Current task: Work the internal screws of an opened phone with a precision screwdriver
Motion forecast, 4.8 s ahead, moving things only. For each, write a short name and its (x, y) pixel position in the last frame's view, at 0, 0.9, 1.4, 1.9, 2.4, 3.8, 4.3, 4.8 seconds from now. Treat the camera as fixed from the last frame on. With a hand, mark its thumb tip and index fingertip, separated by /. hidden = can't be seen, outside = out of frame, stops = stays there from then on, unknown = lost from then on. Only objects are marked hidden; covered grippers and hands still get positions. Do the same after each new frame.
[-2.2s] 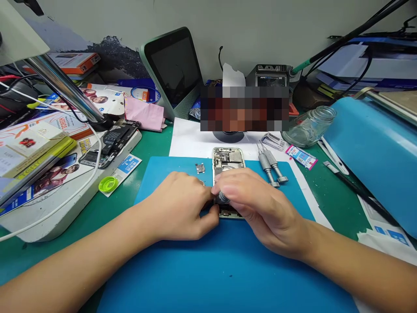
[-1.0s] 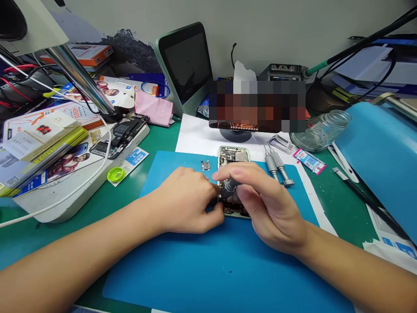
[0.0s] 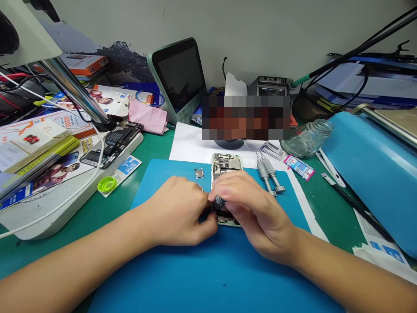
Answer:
gray precision screwdriver: (220, 201) (221, 201) (240, 215) (316, 166) (263, 174) (263, 172) (258, 169) (258, 169)
gray precision screwdriver: (271, 171) (271, 171) (271, 171) (271, 171) (271, 171) (271, 171) (271, 171) (290, 183)
right hand: (233, 206)/(213, 196) (228, 210)/(214, 194) (232, 211)/(228, 195) (299, 164)/(291, 153) (267, 173)/(251, 170) (273, 173)/(253, 162) (270, 187)/(255, 170) (288, 187)/(274, 188)

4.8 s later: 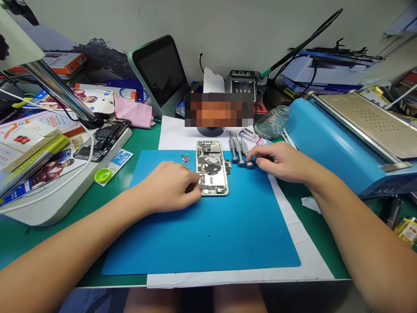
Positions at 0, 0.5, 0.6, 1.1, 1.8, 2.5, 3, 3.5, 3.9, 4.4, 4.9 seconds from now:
gray precision screwdriver: (246, 150) (245, 151) (245, 151) (250, 150) (256, 145) (256, 134) (230, 146) (220, 160) (218, 161) (221, 160) (236, 149)
left hand: (196, 187)/(185, 194) (196, 187)/(184, 193) (196, 187)/(184, 193) (196, 187)/(184, 192) (197, 185)/(183, 191) (196, 186)/(185, 193) (196, 185)/(186, 193) (193, 185)/(183, 191) (192, 189)/(183, 193) (194, 189)/(189, 191) (210, 178)/(213, 179)
right hand: (256, 161)/(247, 164) (254, 161)/(244, 164) (252, 160)/(244, 165) (250, 163)/(251, 160) (264, 137)/(260, 133) (245, 147)/(257, 114) (225, 146)/(246, 118) (214, 164)/(222, 139) (210, 167)/(217, 143) (215, 162)/(224, 139) (231, 147)/(248, 127)

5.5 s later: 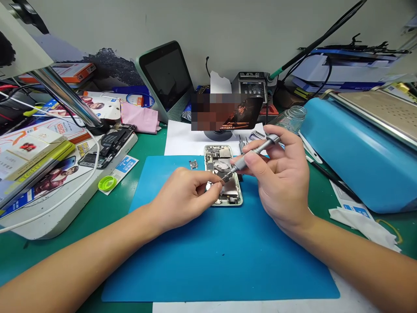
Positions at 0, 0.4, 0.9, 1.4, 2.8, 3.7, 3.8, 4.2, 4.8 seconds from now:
gray precision screwdriver: (251, 156) (251, 156) (250, 156) (250, 156) (247, 157) (237, 177) (235, 178) (233, 179) (228, 181)
left hand: (218, 186)/(222, 194) (217, 186)/(221, 195) (217, 186)/(221, 195) (217, 187)/(221, 194) (206, 180)/(202, 189) (210, 192)/(197, 197) stops
right hand: (245, 153)/(265, 130) (245, 154)/(263, 131) (244, 154)/(263, 131) (242, 155)/(261, 132) (240, 156)/(259, 131) (228, 186)/(236, 156) (226, 189)/(233, 159) (225, 191)/(230, 159) (224, 193)/(226, 162)

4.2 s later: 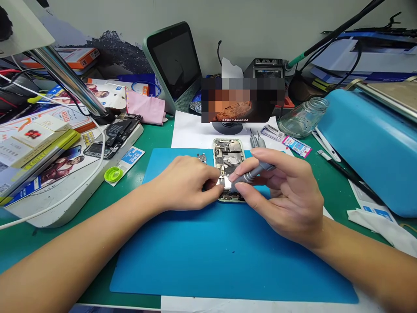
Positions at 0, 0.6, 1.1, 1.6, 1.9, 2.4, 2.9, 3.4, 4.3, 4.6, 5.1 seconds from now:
gray precision screwdriver: (250, 175) (246, 177) (238, 184) (235, 183) (235, 182) (235, 183) (235, 182) (236, 186) stops
right hand: (238, 187)/(252, 152) (238, 189)/(247, 155) (239, 194)/(241, 162) (242, 192)/(238, 169) (249, 185)/(234, 166) (248, 186)/(231, 168) (246, 187)/(234, 166) (240, 190)/(233, 167) (243, 192)/(229, 179) (243, 194)/(229, 181) (243, 193)/(230, 176)

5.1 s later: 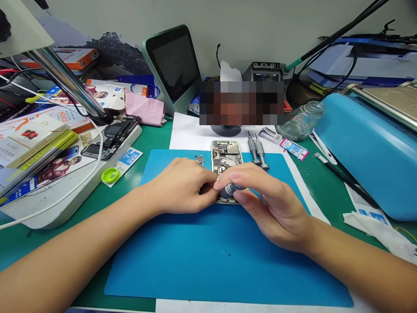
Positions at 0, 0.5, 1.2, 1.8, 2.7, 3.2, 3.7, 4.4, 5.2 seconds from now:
gray precision screwdriver: (231, 188) (231, 187) (263, 162) (265, 170) (268, 173) (265, 177) (274, 189) (270, 204) (262, 202)
small black phone speaker module: hidden hidden hidden hidden (251, 171) (249, 171) (248, 177) (235, 177) (237, 195)
left hand: (212, 189)/(201, 196) (213, 189)/(202, 194) (225, 190)/(202, 194) (225, 191)/(205, 196) (221, 189)/(202, 195) (219, 184)/(203, 192) (223, 182)/(214, 189) (235, 185)/(224, 199) (223, 189)/(230, 190)
right hand: (239, 195)/(225, 179) (238, 195)/(227, 177) (258, 171)/(284, 129) (258, 184)/(282, 146) (257, 165)/(248, 160) (252, 178)/(245, 163) (254, 186)/(243, 168) (242, 192)/(236, 171) (247, 199)/(244, 196)

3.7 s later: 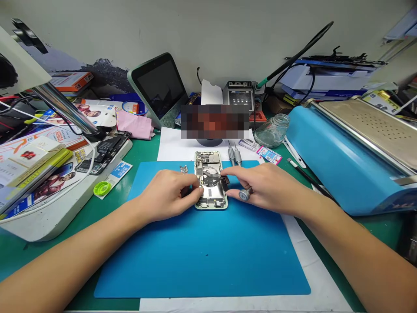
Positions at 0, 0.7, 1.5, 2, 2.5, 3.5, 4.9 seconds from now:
gray precision screwdriver: (246, 192) (235, 206) (235, 205) (231, 202) (230, 201) (235, 204) (241, 203)
small black phone speaker module: (225, 183) (209, 184) (214, 200) (215, 202) (214, 202) (217, 203) (218, 202)
left hand: (201, 189)/(195, 196) (209, 191)/(201, 204) (200, 195)/(207, 196) (208, 200)/(211, 201) (208, 197)/(211, 200) (213, 232)/(218, 204) (216, 235)/(215, 200)
right hand: (230, 190)/(221, 175) (213, 197)/(210, 179) (223, 203)/(221, 200) (222, 207)/(221, 202) (225, 203)/(221, 202) (227, 204)/(225, 203) (224, 197)/(227, 202)

